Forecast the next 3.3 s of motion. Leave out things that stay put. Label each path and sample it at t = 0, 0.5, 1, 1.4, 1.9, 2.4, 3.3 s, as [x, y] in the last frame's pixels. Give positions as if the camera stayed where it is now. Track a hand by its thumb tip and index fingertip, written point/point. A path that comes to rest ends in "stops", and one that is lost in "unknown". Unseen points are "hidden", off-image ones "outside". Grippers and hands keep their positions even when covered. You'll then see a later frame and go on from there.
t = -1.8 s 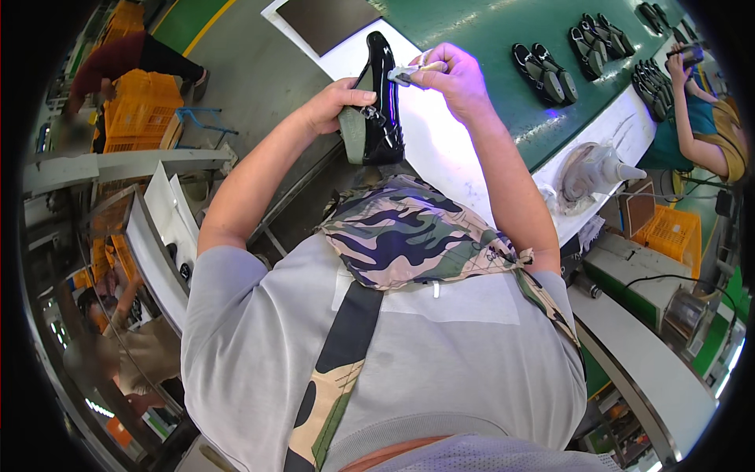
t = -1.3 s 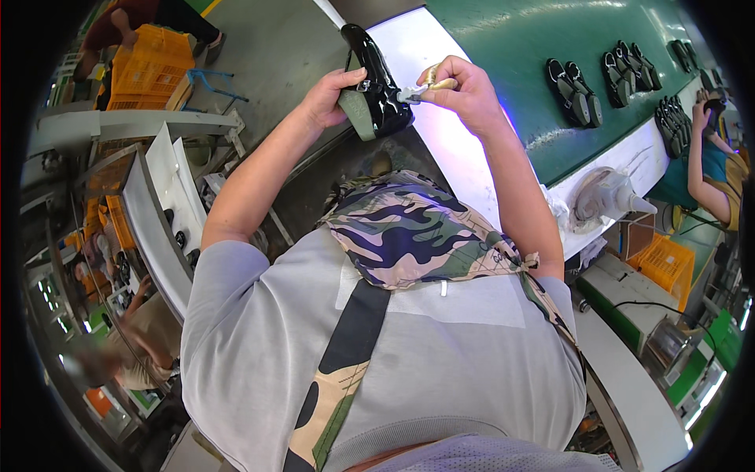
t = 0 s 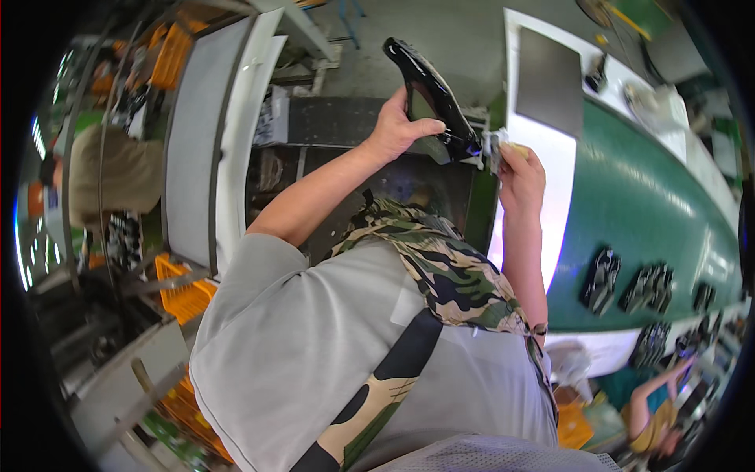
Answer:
black patent wedge shoe: [433, 103] [190, 126] hidden hidden hidden hidden hidden
black patent wedge shoe: [593, 280] [593, 280] [593, 280] [593, 280] [589, 259] [605, 278] [551, 310]
small brush with white cloth: [497, 147] [472, 141] [530, 225] [553, 322] [533, 341] [560, 326] [577, 262]
left hand: [441, 125]/[434, 92] [185, 109]/[184, 111] [242, 111]/[231, 106] [556, 213]/[540, 202] [588, 255]/[575, 242] [580, 256]/[589, 256] [545, 258]/[571, 258]
right hand: [504, 146]/[510, 147] [479, 138]/[485, 136] [540, 224]/[541, 228] [557, 328]/[555, 328] [535, 346]/[535, 346] [563, 331]/[562, 331] [583, 265]/[586, 270]

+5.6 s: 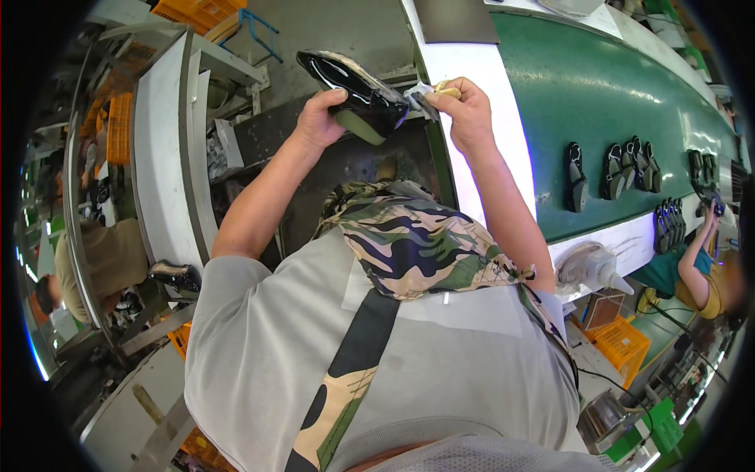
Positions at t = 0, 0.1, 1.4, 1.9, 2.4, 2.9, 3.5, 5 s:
black patent wedge shoe: [356, 97] [352, 96] [145, 204] hidden hidden hidden hidden hidden
black patent wedge shoe: [576, 176] [576, 176] [576, 176] [576, 176] [556, 170] [594, 157] [558, 168] [543, 194]
small brush with white cloth: [427, 98] [427, 100] [479, 132] [553, 199] [533, 286] [568, 267] [602, 185] [596, 206]
left hand: [343, 93]/[359, 80] [343, 94]/[355, 81] [126, 200]/[122, 202] [456, 82]/[445, 84] [568, 179]/[557, 177] [584, 165]/[596, 163] [565, 165]/[593, 162] [533, 202]/[541, 192]
right hand: [431, 99]/[442, 95] [430, 97]/[439, 94] [489, 126]/[494, 130] [561, 205]/[558, 210] [539, 292]/[537, 295] [573, 268]/[574, 273] [602, 187]/[607, 192] [594, 212]/[602, 217]

